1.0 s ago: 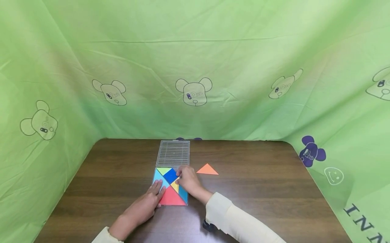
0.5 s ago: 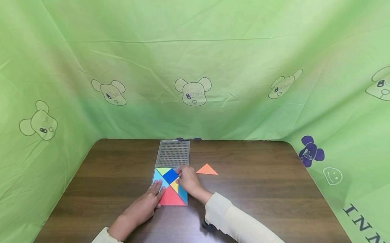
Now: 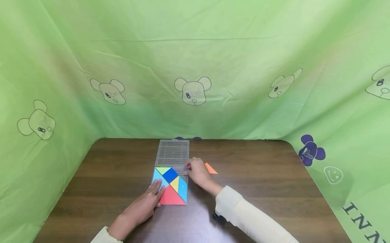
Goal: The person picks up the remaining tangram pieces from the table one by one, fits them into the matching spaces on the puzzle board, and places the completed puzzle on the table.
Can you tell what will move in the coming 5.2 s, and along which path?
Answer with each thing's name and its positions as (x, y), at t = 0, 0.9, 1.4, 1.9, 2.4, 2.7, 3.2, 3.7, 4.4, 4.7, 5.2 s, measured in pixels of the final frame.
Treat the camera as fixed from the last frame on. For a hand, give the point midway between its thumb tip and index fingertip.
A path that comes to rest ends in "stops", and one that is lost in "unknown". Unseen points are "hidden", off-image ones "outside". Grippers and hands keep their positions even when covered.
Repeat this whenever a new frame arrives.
orange triangle tangram piece: (208, 169) (207, 170) (208, 168) (209, 164) (199, 162) (194, 162) (187, 163) (181, 165) (181, 170) stops
right hand: (189, 172) (210, 171) (211, 170) (211, 164) (201, 161) (196, 161) (190, 162) (183, 164) (183, 169) stops

